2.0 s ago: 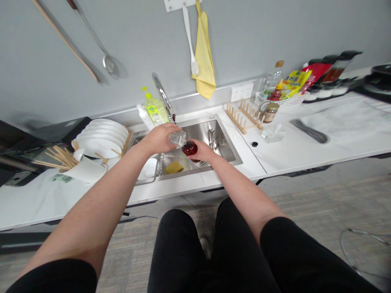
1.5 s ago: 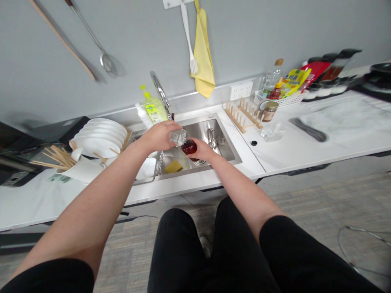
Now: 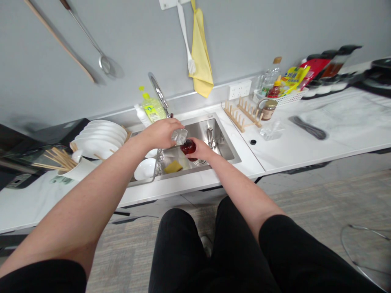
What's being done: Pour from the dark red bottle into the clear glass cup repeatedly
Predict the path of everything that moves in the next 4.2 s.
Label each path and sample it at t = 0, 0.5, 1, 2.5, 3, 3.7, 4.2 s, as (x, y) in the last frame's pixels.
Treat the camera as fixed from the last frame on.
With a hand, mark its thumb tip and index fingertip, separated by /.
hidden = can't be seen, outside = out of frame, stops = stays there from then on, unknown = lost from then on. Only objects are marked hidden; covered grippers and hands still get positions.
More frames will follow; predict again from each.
dark red bottle: (188, 147) (188, 147) (188, 147) (188, 147) (189, 148) (190, 147) (204, 169)
clear square bottle: (179, 136) (179, 136) (180, 135) (169, 142) (171, 145) (153, 177) (158, 186)
left hand: (175, 142)/(187, 130) (175, 142)/(187, 130) (176, 141)/(188, 131) (176, 149)/(171, 134) (173, 150)/(166, 138) (157, 184)/(153, 172) (163, 194)/(159, 178)
right hand: (186, 157)/(186, 141) (186, 157)/(186, 141) (186, 157)/(185, 141) (185, 158)/(184, 141) (185, 158)/(184, 142) (184, 156)/(188, 135) (199, 178)/(203, 155)

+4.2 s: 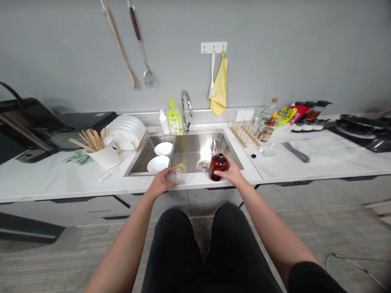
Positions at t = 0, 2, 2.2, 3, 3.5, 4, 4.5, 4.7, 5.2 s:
white pump top with tube: (106, 177) (99, 177) (102, 177) (106, 175) (167, 166) (179, 170) (178, 170) hidden hidden
left hand: (179, 183)/(175, 171) (106, 174)/(101, 173) (109, 177)/(100, 175) (109, 174)/(107, 172) (163, 165)/(162, 163) (180, 170)/(178, 170) (181, 170)/(177, 171) (185, 167)/(176, 169) (181, 173)/(179, 171)
right hand: (213, 172)/(217, 156) (209, 178)/(214, 160) (211, 180)/(217, 157) (180, 188)/(184, 166) (177, 185)/(180, 168) stops

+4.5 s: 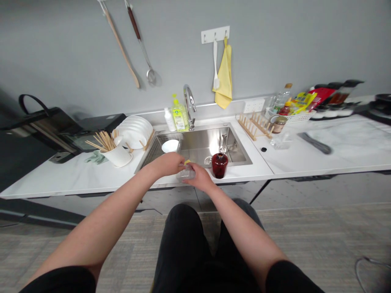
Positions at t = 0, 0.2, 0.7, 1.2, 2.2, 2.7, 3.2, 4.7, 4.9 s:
clear square bottle: (187, 173) (189, 173) (188, 173) (189, 173) (190, 173) (178, 174) hidden (125, 162) (125, 162)
white pump top with tube: (183, 166) hidden hidden hidden hidden (175, 169) hidden hidden hidden
left hand: (185, 166)/(182, 168) (189, 163)/(181, 165) (185, 169)/(184, 167) (185, 172)/(187, 167) (184, 171)/(192, 166) (184, 175)/(173, 164) unknown
right hand: (182, 182)/(185, 165) (183, 182)/(186, 165) (183, 182)/(186, 165) (183, 182)/(186, 165) (183, 182)/(186, 168) (179, 182)/(181, 165) (183, 190)/(180, 179) (258, 151)/(269, 144) (260, 150)/(268, 147)

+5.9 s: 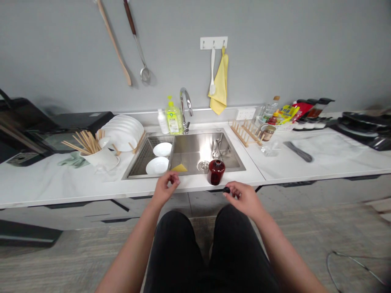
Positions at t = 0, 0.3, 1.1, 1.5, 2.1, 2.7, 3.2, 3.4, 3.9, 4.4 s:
clear square bottle: (270, 149) (270, 149) (270, 149) (270, 149) (272, 148) (265, 176) (222, 229) (219, 223) (214, 221) (215, 216)
white pump top with tube: hidden hidden hidden hidden hidden (262, 168) (218, 211) (210, 207) (205, 203) (206, 201)
small black cap: (227, 190) (196, 201) (91, 188) (86, 186) (85, 189) stops
left hand: (181, 180)/(179, 177) (196, 200)/(200, 196) (98, 189)/(89, 192) (95, 188)/(83, 190) (153, 171)/(151, 170) (169, 181)/(170, 180) (219, 223)/(221, 219) (213, 213)/(211, 213) (208, 209)/(201, 208) (208, 207)/(205, 204)
right hand: (226, 191)/(226, 188) (197, 206)/(193, 201) (238, 185)/(236, 183) (253, 172)/(253, 170) (261, 150)/(280, 146) (261, 182)/(266, 165) (216, 236)/(220, 206) (212, 226)/(213, 201) (206, 224)/(207, 202) (208, 218)/(210, 198)

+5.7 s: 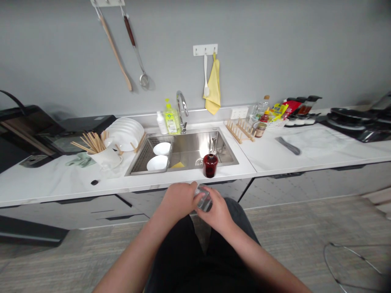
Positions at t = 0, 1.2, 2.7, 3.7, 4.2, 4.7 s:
clear square bottle: (204, 200) (202, 199) (201, 197) (196, 197) (196, 195) (188, 196)
white pump top with tube: (197, 190) (188, 188) (173, 187) (87, 181) stops
left hand: (201, 195)/(195, 192) (194, 187)/(186, 188) (176, 185)/(173, 186) (90, 183)/(80, 186) (94, 178)/(84, 181) unknown
right hand: (199, 207)/(201, 188) (199, 207)/(202, 187) (198, 206)/(201, 187) (194, 207)/(196, 187) (194, 205)/(196, 185) (187, 208)/(188, 187)

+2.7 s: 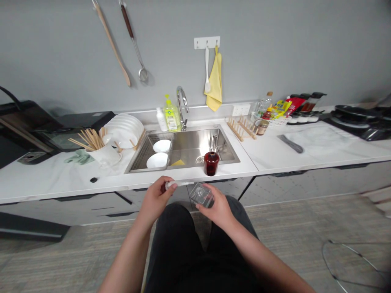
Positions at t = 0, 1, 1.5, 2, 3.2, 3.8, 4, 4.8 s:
dark red bottle: (211, 163) (211, 163) (211, 163) (211, 163) (211, 162) (211, 156) (209, 148) (201, 150)
clear square bottle: (202, 195) (197, 195) (197, 193) (189, 194) (179, 160) (179, 156) (180, 154) (183, 148)
white pump top with tube: (173, 185) (87, 178) stops
left hand: (177, 184)/(173, 184) (89, 180)/(78, 183) (93, 175)/(82, 179) unknown
right hand: (199, 205)/(202, 185) (194, 205)/(197, 185) (194, 203)/(197, 183) (188, 206)/(188, 185) (209, 174)/(220, 150) (204, 165)/(210, 150) (203, 156)/(209, 142) (198, 158)/(199, 146)

